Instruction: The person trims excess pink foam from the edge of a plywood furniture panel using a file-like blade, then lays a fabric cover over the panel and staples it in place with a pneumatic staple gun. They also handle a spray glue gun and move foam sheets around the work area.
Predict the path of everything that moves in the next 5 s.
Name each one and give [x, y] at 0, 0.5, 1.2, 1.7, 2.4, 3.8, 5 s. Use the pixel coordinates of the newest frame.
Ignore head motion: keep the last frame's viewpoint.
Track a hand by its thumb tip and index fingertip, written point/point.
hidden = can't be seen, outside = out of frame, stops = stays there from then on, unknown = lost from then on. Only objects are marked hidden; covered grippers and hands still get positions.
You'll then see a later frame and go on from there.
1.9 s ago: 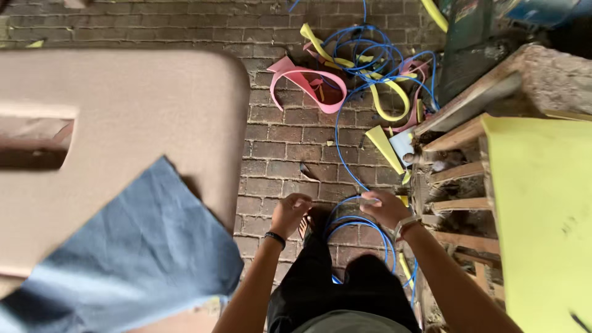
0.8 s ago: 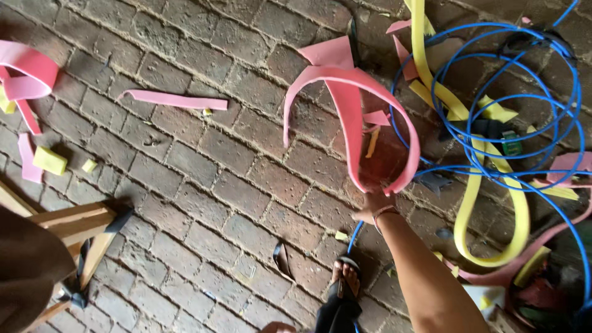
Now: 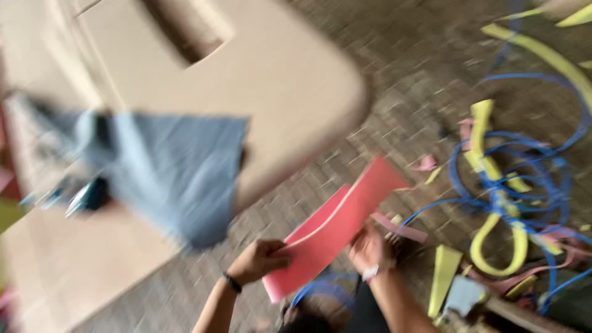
long pink foam strip: [328, 231] outside outside [151, 331] [205, 296] [195, 285] [162, 326]
blue-grey fabric cover: [171, 171] [171, 171] [157, 172] [150, 174] [152, 220] stops
left hand: [286, 258]/[287, 250] outside outside [120, 332]/[122, 329] [160, 306]/[160, 297] [169, 297]/[161, 292] outside
right hand: [370, 220]/[358, 218] [212, 319]/[208, 311] [201, 229]/[209, 234] [194, 209]/[197, 211] [222, 266]/[223, 262] [199, 254]/[207, 252] [171, 272]/[180, 271]

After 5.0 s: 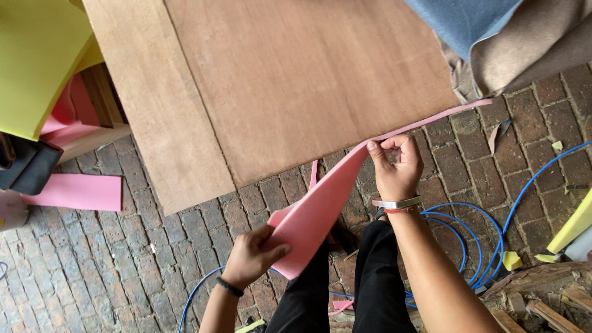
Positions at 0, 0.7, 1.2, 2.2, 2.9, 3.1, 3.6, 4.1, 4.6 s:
long pink foam strip: [319, 208] [283, 186] [281, 204] [280, 209] [246, 192] [240, 193] [230, 187] [241, 196] [241, 196]
left hand: [285, 245]/[279, 234] [240, 207]/[224, 207] [237, 232]/[222, 232] [211, 245]/[201, 248] [192, 210]/[180, 210] [189, 207]/[179, 208] [179, 201]/[173, 200] [178, 231]/[174, 226] [309, 191]/[303, 186]
right hand: [366, 143]/[383, 145] [312, 166]/[319, 163] [285, 178]/[288, 171] [283, 190]/[281, 184] [240, 196]/[239, 193] [229, 205]/[227, 200] [199, 211]/[195, 203] [267, 185]/[276, 185] [384, 142]/[390, 138]

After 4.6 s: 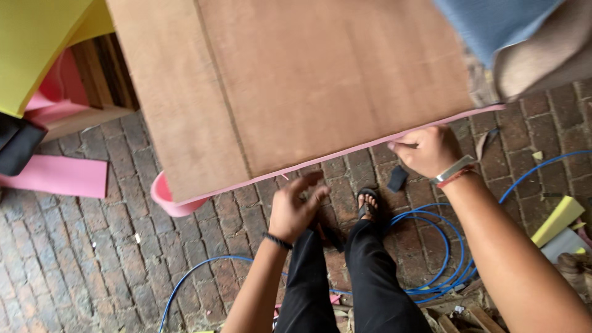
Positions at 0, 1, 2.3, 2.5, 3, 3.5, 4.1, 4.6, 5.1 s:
left hand: [319, 186]/[312, 181] [294, 229]/[294, 221] outside outside outside outside outside outside outside
right hand: [393, 143]/[398, 139] [345, 177]/[340, 175] outside outside outside outside outside outside outside

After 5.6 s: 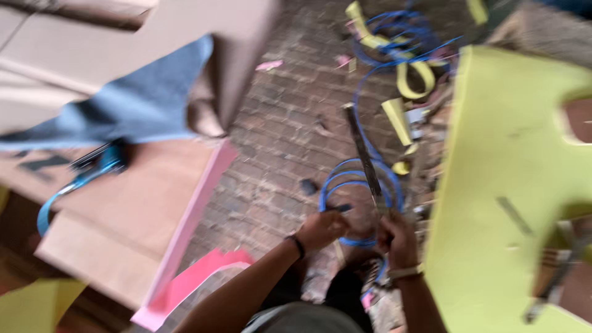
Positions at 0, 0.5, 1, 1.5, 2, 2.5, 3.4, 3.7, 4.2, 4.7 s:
long pink foam strip: [180, 245] [180, 245] [180, 245] [180, 245] [180, 245] [169, 284] [164, 295] [165, 296] [172, 297] [178, 289]
long file-like metal blade: [364, 157] [261, 165] [230, 144] [221, 165] [199, 199] [184, 226] [176, 265] [137, 296] [133, 306] [90, 330]
left hand: [344, 231]/[347, 227] [234, 240]/[238, 237] [246, 258]/[248, 256] [242, 265]/[244, 264] [167, 307]/[151, 303] [155, 311]/[145, 311] [149, 304]/[145, 306] [146, 303]/[143, 307] [146, 299]/[146, 301] [145, 296]/[145, 296]
right hand: [384, 216]/[382, 220] [289, 179]/[288, 186] [247, 151]/[244, 156] [243, 171]/[240, 175] [218, 198]/[216, 201] [204, 220]/[205, 224] [207, 255]/[207, 257] [173, 281]/[174, 288] [186, 296]/[188, 298] [137, 307]/[135, 300]

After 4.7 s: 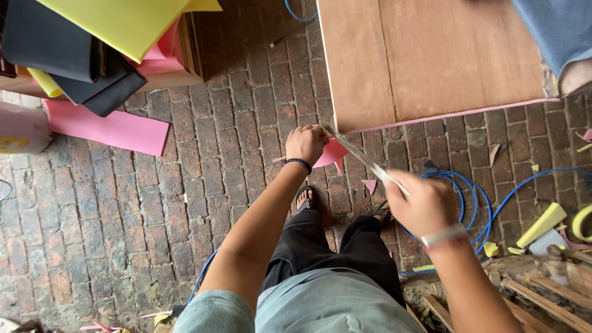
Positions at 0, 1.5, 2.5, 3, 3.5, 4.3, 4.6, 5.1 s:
long pink foam strip: [331, 153] [232, 138] [255, 51] [396, 44] [389, 49] [411, 8] stops
long file-like metal blade: [361, 157] [475, 55] outside outside outside hidden hidden hidden
left hand: [328, 137]/[325, 135] [212, 134]/[208, 137] [318, 30]/outside [319, 24]/[328, 3] [323, 71]/[339, 61] [221, 293]/[237, 295] outside outside
right hand: [390, 180]/[389, 170] [414, 120]/[414, 110] [301, 56]/[315, 27] [512, 6]/outside [354, 153]/[375, 152] [209, 332]/outside outside outside

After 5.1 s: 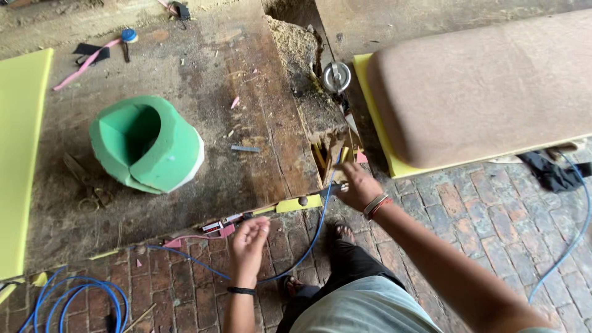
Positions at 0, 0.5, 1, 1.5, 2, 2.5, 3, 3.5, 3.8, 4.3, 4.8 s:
metal spray glue gun: [339, 85] [313, 56] [269, 50] outside outside hidden hidden hidden hidden hidden hidden
blue spray gun air hose: [301, 259] [301, 259] [312, 169] outside outside outside outside outside outside outside outside
left hand: [265, 228]/[265, 222] [299, 176]/[296, 173] [302, 179]/[287, 177] outside outside outside outside unknown
right hand: [334, 191]/[337, 167] [330, 91]/[306, 77] [298, 77]/[245, 46] outside outside unknown

